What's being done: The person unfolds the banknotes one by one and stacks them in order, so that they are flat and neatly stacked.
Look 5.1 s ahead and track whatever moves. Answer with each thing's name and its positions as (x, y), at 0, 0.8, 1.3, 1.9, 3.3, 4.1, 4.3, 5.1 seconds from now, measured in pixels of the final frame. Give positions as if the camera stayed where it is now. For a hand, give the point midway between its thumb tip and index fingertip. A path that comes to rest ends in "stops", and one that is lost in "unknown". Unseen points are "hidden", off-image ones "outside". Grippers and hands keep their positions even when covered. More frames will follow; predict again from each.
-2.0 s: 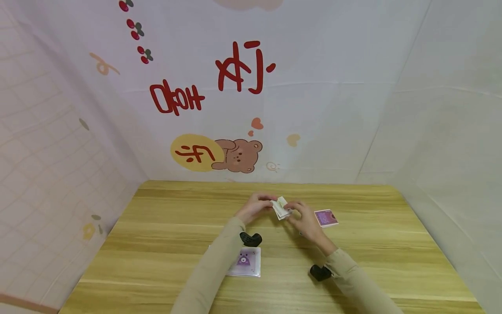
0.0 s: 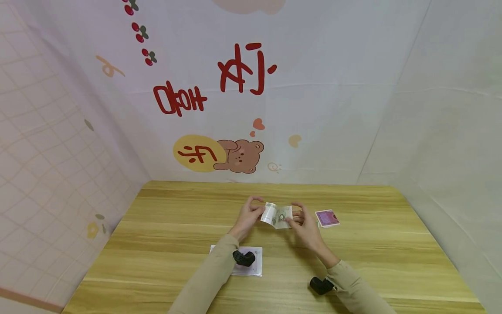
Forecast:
pale green 1-yuan toy banknote: (276, 216) (267, 220) (258, 226) (245, 234) (228, 259) (229, 262) (230, 263) (234, 271)
left hand: (265, 206) (251, 214) (242, 223) (230, 231) (216, 253) (217, 255) (217, 256) (227, 249)
right hand: (289, 214) (287, 219) (280, 225) (267, 234) (253, 258) (252, 260) (253, 260) (261, 254)

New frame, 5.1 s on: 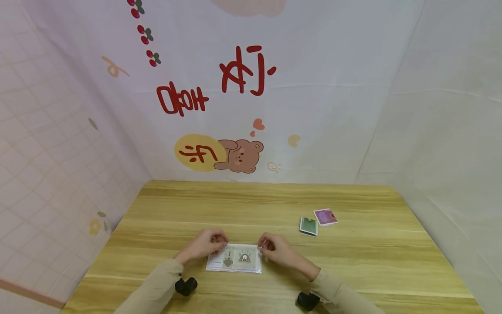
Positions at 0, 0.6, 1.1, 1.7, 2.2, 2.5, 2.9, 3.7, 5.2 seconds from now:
left hand: (227, 246) (244, 245) (261, 240) (276, 230) (296, 226) (310, 228) (323, 227) (326, 222) (333, 224)
right hand: (261, 251) (291, 237) (320, 224) (333, 218) (334, 218) (336, 218) (336, 219) (336, 222) (332, 226)

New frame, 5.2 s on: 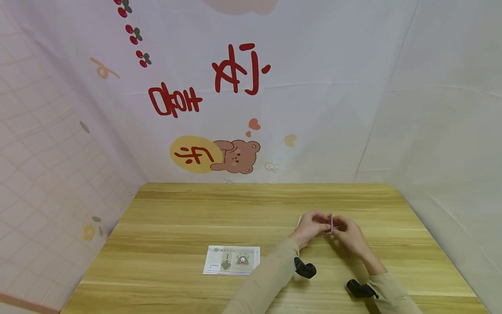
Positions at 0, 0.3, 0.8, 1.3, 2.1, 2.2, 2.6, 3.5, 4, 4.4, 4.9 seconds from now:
magenta toy banknote: (331, 224) (331, 222) (328, 223) (321, 227) (308, 224) (307, 224) (300, 224) (287, 226) (276, 230) (265, 233) (249, 235)
left hand: (332, 225) (332, 221) (330, 223) (323, 228) (299, 218) (297, 220) (284, 220) (269, 224) (258, 228) (247, 230) (231, 234)
right hand: (331, 227) (332, 225) (332, 223) (326, 225) (322, 224) (322, 224) (321, 224) (307, 227) (295, 230) (284, 233) (266, 235)

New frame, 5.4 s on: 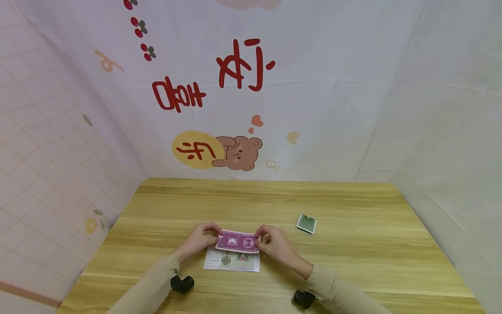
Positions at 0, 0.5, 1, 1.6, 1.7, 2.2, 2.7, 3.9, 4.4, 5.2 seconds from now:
magenta toy banknote: (238, 242) (238, 249) (237, 253) (238, 254) (239, 252) (225, 248) stops
left hand: (220, 239) (214, 249) (213, 252) (214, 252) (214, 251) (217, 242) (231, 235) (269, 231) (280, 228) (297, 225)
right hand: (256, 243) (250, 253) (249, 256) (249, 256) (249, 257) (257, 254) (275, 248) (314, 221) (312, 224) (311, 225)

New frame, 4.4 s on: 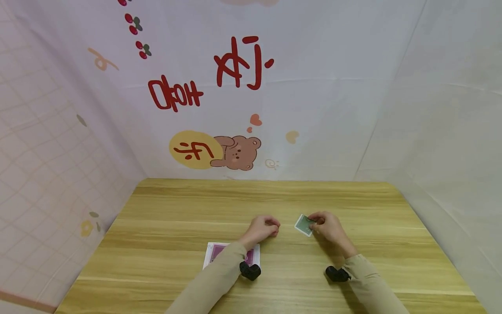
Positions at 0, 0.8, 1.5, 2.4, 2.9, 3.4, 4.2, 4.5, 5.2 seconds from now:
dark green toy banknote: (304, 225) (304, 226) (300, 230) (297, 231) (291, 236) (287, 230) (278, 231) (274, 231) (260, 235)
left hand: (279, 229) (297, 225) (297, 225) (295, 228) (291, 231) (288, 228) (270, 221) (261, 222) (243, 229)
right hand: (311, 224) (311, 225) (308, 231) (298, 236) (290, 238) (289, 233) (290, 229) (290, 232) (281, 237)

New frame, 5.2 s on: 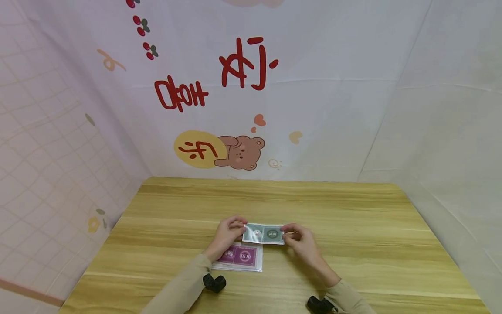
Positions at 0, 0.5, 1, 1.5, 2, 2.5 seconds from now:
dark green toy banknote: (264, 234) (253, 237) (240, 242) (235, 250) stops
left hand: (246, 228) (236, 232) (224, 238) (217, 247) (218, 249) (218, 251)
right hand: (284, 236) (272, 239) (259, 244) (253, 251) stops

